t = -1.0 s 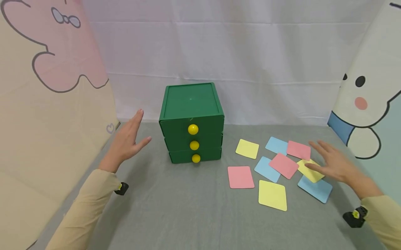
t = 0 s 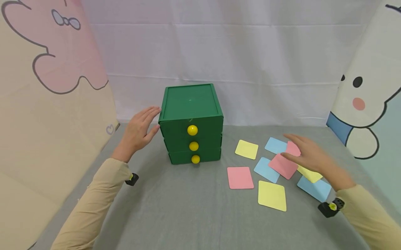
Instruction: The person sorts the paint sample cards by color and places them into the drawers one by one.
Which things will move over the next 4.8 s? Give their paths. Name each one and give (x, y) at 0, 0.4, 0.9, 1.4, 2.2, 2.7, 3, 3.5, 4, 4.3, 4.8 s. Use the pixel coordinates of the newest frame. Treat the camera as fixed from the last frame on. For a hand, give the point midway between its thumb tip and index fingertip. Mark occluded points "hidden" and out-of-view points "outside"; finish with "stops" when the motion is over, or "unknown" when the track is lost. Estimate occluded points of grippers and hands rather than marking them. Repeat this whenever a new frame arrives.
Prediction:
green top drawer with yellow knob: (192, 128) (192, 128) (192, 128) (192, 128) (192, 128) (192, 128) (192, 128) (192, 132) (193, 140) (193, 145) (194, 151)
right hand: (282, 145) (260, 136) (231, 134) (206, 134) (192, 132) (191, 131) (191, 132) (192, 137) (192, 145) (193, 150) (194, 157)

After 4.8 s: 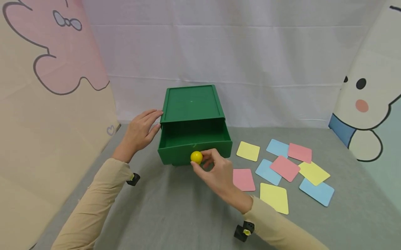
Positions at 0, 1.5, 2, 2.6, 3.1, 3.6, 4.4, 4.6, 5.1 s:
pink paint sample card: (243, 180) (243, 180) (243, 180) (241, 180) (242, 179) (249, 169) (256, 130) (253, 122) (231, 115)
right hand: (196, 160) (237, 172) (246, 172) (244, 176) (247, 170) (256, 158) (266, 119) (264, 111) (241, 104)

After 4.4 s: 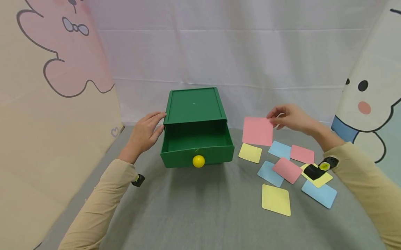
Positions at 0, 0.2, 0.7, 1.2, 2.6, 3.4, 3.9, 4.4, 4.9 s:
pink paint sample card: (258, 131) (255, 123) (233, 116) (213, 133) (209, 143) stops
right hand: (268, 121) (266, 113) (244, 106) (221, 121) (216, 135) (246, 122) (285, 150) (290, 170) (290, 168)

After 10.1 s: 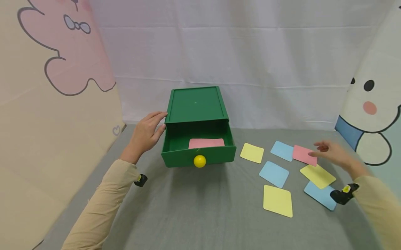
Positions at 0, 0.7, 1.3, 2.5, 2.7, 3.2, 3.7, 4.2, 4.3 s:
pink paint sample card: (305, 155) (304, 155) (304, 156) (291, 132) (285, 121) (249, 108) (204, 122) (188, 137) (187, 138)
right hand: (311, 149) (306, 154) (308, 155) (302, 124) (296, 113) (258, 98) (210, 111) (193, 126) (192, 127)

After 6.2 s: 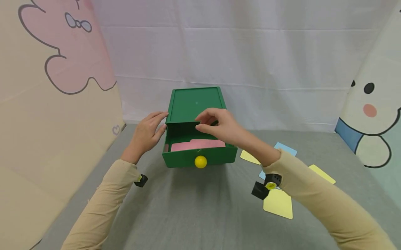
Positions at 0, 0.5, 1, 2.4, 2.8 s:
green top drawer with yellow knob: (200, 157) (200, 157) (200, 157) (199, 137) hidden
right hand: (196, 126) (208, 151) (203, 164) (198, 140) unknown

